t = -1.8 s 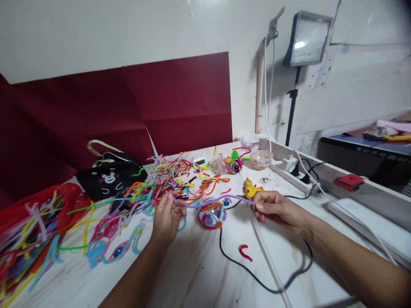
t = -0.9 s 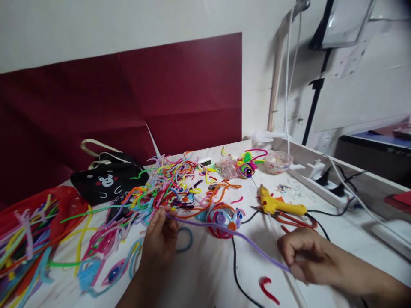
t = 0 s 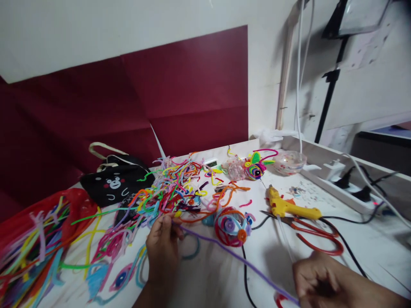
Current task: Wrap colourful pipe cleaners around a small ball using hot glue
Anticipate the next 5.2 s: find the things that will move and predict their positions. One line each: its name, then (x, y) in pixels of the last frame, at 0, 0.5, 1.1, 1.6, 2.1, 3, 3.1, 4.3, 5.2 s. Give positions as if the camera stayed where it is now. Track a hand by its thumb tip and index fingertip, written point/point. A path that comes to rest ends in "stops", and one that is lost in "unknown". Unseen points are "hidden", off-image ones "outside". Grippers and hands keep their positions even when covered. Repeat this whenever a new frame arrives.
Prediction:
purple pipe cleaner: (234, 254) (237, 243) (233, 241) (231, 226) (230, 214) (310, 307) outside (332, 280) (336, 286)
left hand: (171, 212)/(171, 217) (170, 211)/(171, 214) (164, 209)/(165, 214) (162, 210)/(164, 214) (166, 211)/(167, 213) (206, 253)/(209, 241) (212, 257)/(214, 245) (222, 221)/(208, 206) (242, 233)/(225, 203)
right hand: outside (287, 302)/(304, 302) (290, 277)/(311, 279) (300, 240)/(306, 251) (286, 239)/(287, 248) outside/(251, 280) outside/(249, 295) (275, 245)/(282, 238) (273, 248)/(278, 239)

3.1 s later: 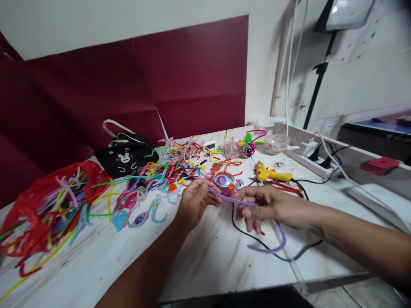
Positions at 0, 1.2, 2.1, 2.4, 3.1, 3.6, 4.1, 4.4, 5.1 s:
purple pipe cleaner: (271, 214) (283, 200) (286, 204) (284, 203) (289, 200) (285, 207) (250, 186) (245, 190) (241, 206)
ball wrapped in red, orange and blue pipe cleaners: (223, 184) (224, 184) (224, 181) (224, 181) (214, 174) (214, 168) (220, 175) (222, 177) (224, 182)
left hand: (208, 184)/(210, 188) (216, 181)/(206, 173) (231, 189)/(219, 170) (234, 189)/(220, 171) (216, 173)/(205, 162) (210, 167)/(209, 161) (220, 180)/(216, 164) (226, 186)/(215, 166) (232, 192)/(217, 165)
right hand: (236, 217)/(231, 211) (250, 180)/(258, 184) (248, 182)/(255, 185) (246, 184)/(253, 187) (250, 175)/(257, 183) (250, 176)/(254, 185) (249, 187)/(247, 195) (249, 192)/(246, 201) (247, 209)/(236, 207)

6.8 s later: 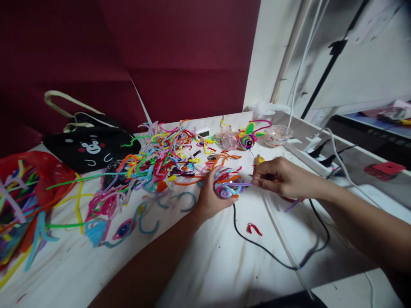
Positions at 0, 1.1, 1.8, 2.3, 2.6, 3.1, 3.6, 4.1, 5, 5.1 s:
purple pipe cleaner: (249, 185) (293, 196) (296, 196) (295, 196) (295, 201) (295, 203) (296, 204) (295, 204) (292, 220) (291, 222)
left hand: (237, 198)/(222, 167) (236, 201)/(223, 172) (227, 187)/(227, 173) (224, 184)/(226, 173) stops
right hand: (253, 182)/(259, 189) (243, 183)/(257, 185) (246, 183)/(260, 185) (243, 183)/(257, 186) (242, 182)/(252, 187) (239, 182)/(249, 187) (243, 183)/(246, 188) (242, 181)/(248, 187) (240, 180)/(243, 181) (240, 180)/(242, 183)

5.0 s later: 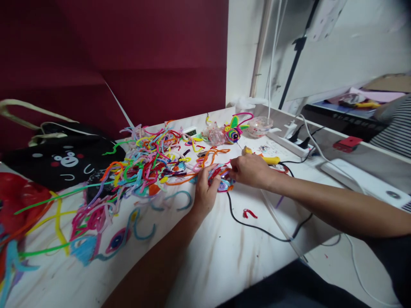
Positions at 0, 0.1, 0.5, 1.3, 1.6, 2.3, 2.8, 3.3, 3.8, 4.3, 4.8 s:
purple pipe cleaner: (281, 199) (281, 201) (290, 198) (263, 187) (251, 193) (245, 195) (240, 201) (242, 203) (239, 205) stops

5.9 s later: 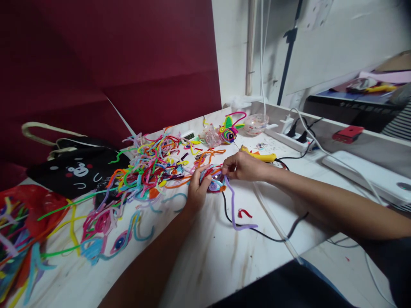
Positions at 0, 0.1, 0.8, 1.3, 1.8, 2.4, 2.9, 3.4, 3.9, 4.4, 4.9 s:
purple pipe cleaner: (232, 206) (232, 207) (223, 210) (220, 211) (215, 214) (214, 214) (214, 214) (214, 213) (213, 213) (214, 214) (216, 218)
left hand: (209, 174)/(208, 167) (209, 174)/(208, 166) (209, 174)/(208, 166) (215, 179)/(207, 166) (221, 185)/(207, 166) (219, 185)/(208, 166) (217, 184)/(208, 166) (212, 184)/(209, 166) (211, 181)/(208, 166) (208, 176)/(208, 166) (209, 176)/(210, 166)
right hand: (229, 176)/(223, 178) (229, 176)/(223, 178) (227, 178)/(225, 177) (227, 178)/(225, 177) (228, 178)/(225, 178) (224, 182)/(224, 180) stops

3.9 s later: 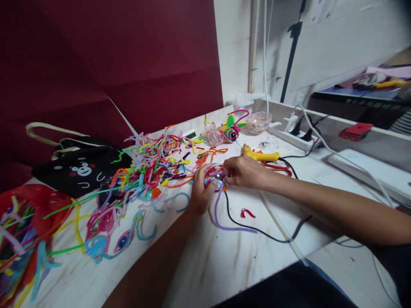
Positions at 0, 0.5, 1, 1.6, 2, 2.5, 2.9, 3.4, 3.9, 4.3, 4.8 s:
purple pipe cleaner: (216, 213) (216, 214) (219, 218) (219, 217) (217, 219) (222, 218) (216, 214) (216, 209) (217, 205) stops
ball decorated with green, yellow and pink pipe cleaners: (231, 130) (231, 130) (231, 130) (231, 130) (231, 130) (231, 130) (231, 130) (231, 130) (231, 130) (225, 130) (222, 133)
left hand: (214, 180)/(210, 165) (210, 175)/(210, 166) (211, 176)/(211, 165) (214, 177)/(211, 166) (213, 179)/(210, 166) (210, 178)/(207, 167) (208, 177)/(202, 168) stops
right hand: (226, 180)/(225, 178) (226, 181)/(225, 179) (226, 179)/(227, 172) (220, 185)/(228, 170) (222, 184)/(227, 174) (237, 183)/(233, 179) (244, 203)/(240, 197) (238, 134)/(239, 133) (228, 130)/(229, 132) (225, 132)/(226, 132) (221, 137)/(223, 136)

